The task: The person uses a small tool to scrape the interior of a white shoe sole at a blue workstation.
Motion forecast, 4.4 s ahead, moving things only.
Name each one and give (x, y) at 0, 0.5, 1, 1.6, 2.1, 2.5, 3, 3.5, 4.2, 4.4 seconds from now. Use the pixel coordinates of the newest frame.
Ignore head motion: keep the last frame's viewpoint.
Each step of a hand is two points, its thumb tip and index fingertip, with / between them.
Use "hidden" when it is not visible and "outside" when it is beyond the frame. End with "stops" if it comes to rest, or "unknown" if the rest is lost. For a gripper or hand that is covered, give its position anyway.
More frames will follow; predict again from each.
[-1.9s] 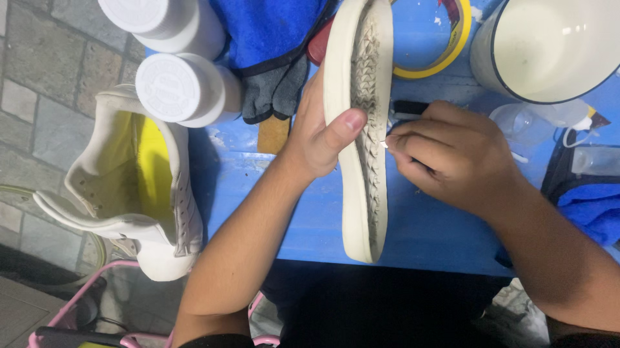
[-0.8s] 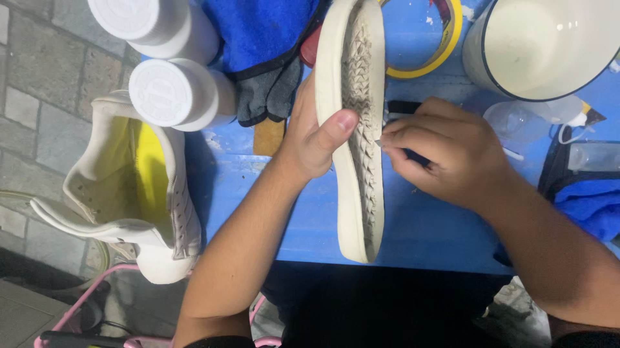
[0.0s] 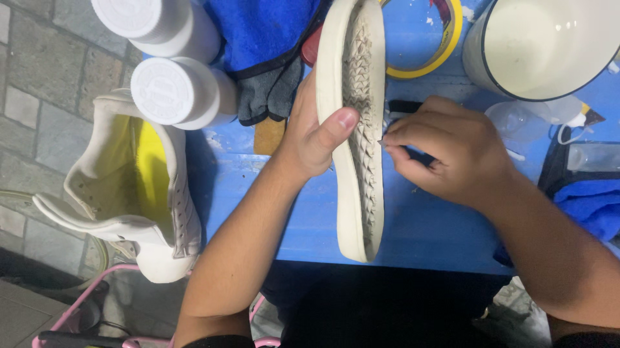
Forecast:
white shoe sole: (356, 124) (353, 125) (354, 125) (348, 120) (353, 120) (356, 126) (354, 129) (350, 130) (351, 140) (353, 139)
small yellow craft knife: (387, 143) (400, 137) (395, 158) (408, 145) (419, 134) (411, 138) (409, 156) (413, 145) (384, 138) hidden
left hand: (349, 117)/(361, 64) (348, 120)/(355, 55) (348, 117)/(353, 50) (330, 110)/(350, 58) (344, 127)/(352, 52) (348, 134)/(353, 48) (337, 136)/(361, 72) (337, 145)/(344, 59) (354, 127)/(355, 51) (357, 126)/(354, 49)
right hand: (390, 148)/(389, 140) (391, 144)/(387, 128) (390, 160)/(384, 152) (387, 147)/(380, 140) (397, 135)/(400, 124) (389, 140)/(390, 124) (394, 155)/(378, 135) (396, 157)/(401, 127) (393, 139)/(377, 121) (392, 141)/(377, 121)

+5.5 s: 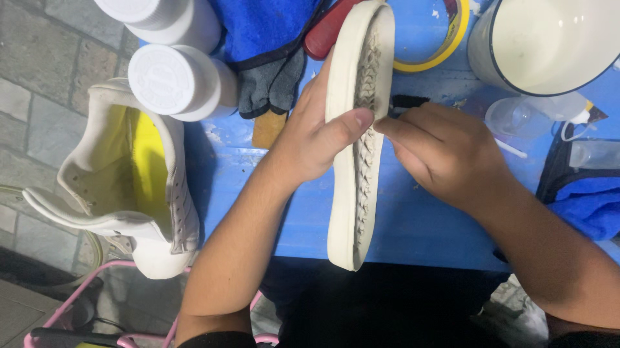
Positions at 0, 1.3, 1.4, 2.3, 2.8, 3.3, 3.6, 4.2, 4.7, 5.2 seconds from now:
white shoe sole: (359, 135) (362, 136) (360, 137) (356, 144) (358, 149) (359, 146) stops
small yellow craft knife: hidden hidden (400, 118) (423, 139) (421, 140) (422, 143) (420, 142) (397, 130) (416, 140) (415, 136)
left hand: (363, 122)/(358, 43) (370, 126)/(366, 53) (369, 126)/(367, 51) (350, 125)/(371, 66) (350, 131)/(386, 82) (354, 128)/(382, 80) (352, 126)/(382, 86) (354, 128)/(382, 86) (353, 124)/(377, 84) (355, 123)/(379, 90)
right hand: (394, 138)/(378, 121) (399, 120)/(389, 106) (402, 124)/(399, 108) (399, 134)/(394, 120) (395, 137)/(392, 131) (398, 133)/(395, 123) (393, 134)/(391, 127) (398, 130)/(386, 128) (392, 127)/(394, 119) (392, 127)/(390, 121)

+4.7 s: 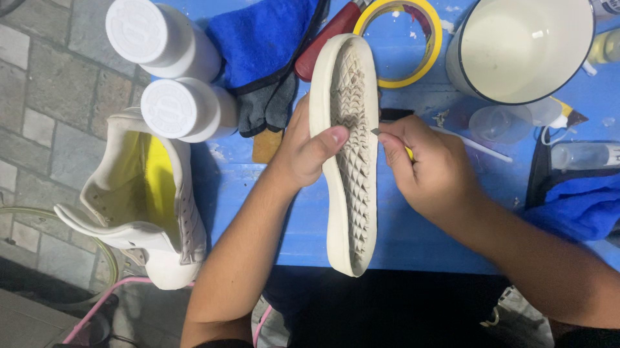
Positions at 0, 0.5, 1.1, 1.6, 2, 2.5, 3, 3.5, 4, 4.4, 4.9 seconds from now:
small yellow craft knife: (404, 148) (404, 144) (407, 141) (405, 147) (402, 148) (403, 144) (401, 142) (388, 133) (393, 139) (397, 142) (390, 132)
left hand: (341, 136)/(365, 99) (344, 135)/(367, 104) (347, 136)/(359, 87) (352, 135)/(356, 78) (348, 135)/(357, 89) (346, 133)/(364, 104) (347, 134)/(368, 104) (347, 132)/(359, 83) (353, 134)/(353, 72) (354, 135)/(356, 76) (356, 139)/(351, 68)
right hand: (381, 137)/(382, 130) (382, 137)/(380, 132) (390, 139)/(388, 138) (383, 139)/(386, 132) (382, 135)/(384, 133) (381, 132)/(380, 132) (383, 129)/(387, 127) (397, 131)/(402, 112) (376, 140)/(377, 121) (379, 145)/(380, 131) (388, 136)/(394, 128)

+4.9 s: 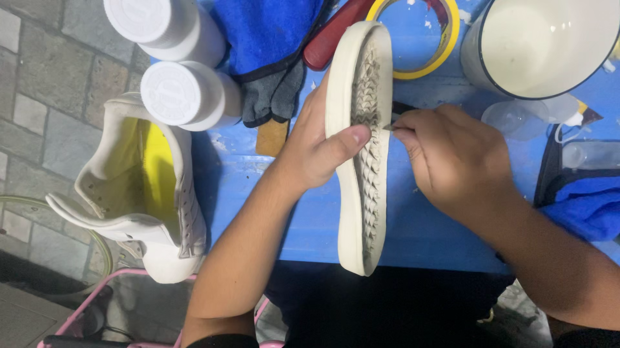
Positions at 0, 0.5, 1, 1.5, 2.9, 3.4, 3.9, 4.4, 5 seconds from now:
small yellow craft knife: (399, 129) (406, 132) (394, 130) (400, 137) (402, 137) (400, 139) (408, 134) (416, 132) (406, 138)
left hand: (364, 135)/(360, 59) (362, 142)/(359, 57) (367, 146)/(366, 57) (367, 152)/(369, 58) (368, 131)/(373, 68) (365, 130)/(370, 69) (360, 129)/(369, 72) (355, 131)/(375, 75) (358, 127)/(374, 77)
right hand: (397, 133)/(404, 124) (393, 133)/(398, 124) (407, 137)/(393, 128) (382, 138)/(400, 142) (391, 140)/(392, 129) (389, 141)/(383, 126) (393, 141)/(383, 128) (395, 142)/(389, 131) (395, 140)/(391, 127)

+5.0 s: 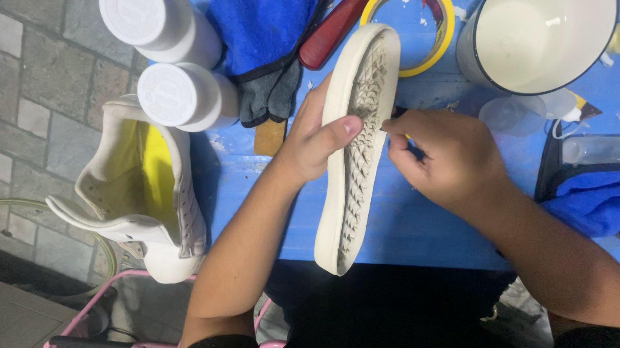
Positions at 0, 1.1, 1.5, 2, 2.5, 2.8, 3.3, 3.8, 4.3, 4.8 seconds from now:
small yellow craft knife: (404, 135) (395, 140) (408, 141) (389, 136) (386, 137) (383, 137) (386, 129) (383, 131) (382, 126) (385, 127)
left hand: (355, 125)/(371, 74) (357, 129)/(372, 75) (356, 127)/(372, 75) (369, 133)/(373, 71) (368, 129)/(371, 67) (364, 129)/(374, 65) (362, 124)/(371, 68) (364, 127)/(368, 65) (363, 126)/(366, 63) (362, 124)/(361, 60)
right hand: (392, 138)/(388, 125) (377, 134)/(387, 135) (382, 144)/(393, 135) (389, 144)/(393, 138) (384, 144)/(385, 131) (381, 145)/(382, 130) (389, 145)/(386, 130) (390, 141)/(385, 128) (389, 139)/(383, 126) (388, 138)/(374, 114)

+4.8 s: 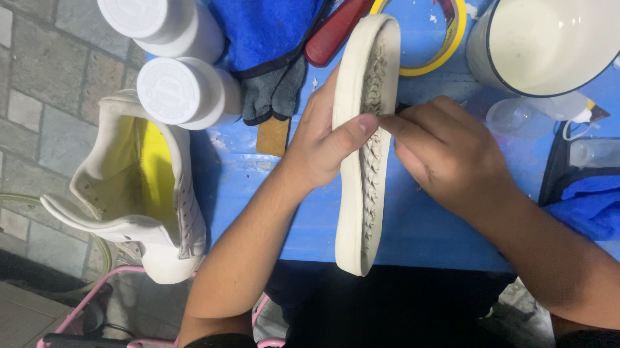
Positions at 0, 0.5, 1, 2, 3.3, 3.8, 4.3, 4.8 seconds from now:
left hand: (369, 124)/(368, 58) (369, 125)/(367, 57) (371, 127)/(373, 63) (373, 127)/(367, 58) (378, 134)/(383, 66) (382, 135)/(380, 66) (376, 134)/(377, 66) (370, 132)/(368, 57)
right hand: (394, 138)/(380, 114) (399, 127)/(386, 106) (398, 136)/(388, 115) (396, 136)/(385, 116) (401, 142)/(390, 118) (401, 140)/(394, 120) (392, 141)/(387, 120) (395, 135)/(386, 119)

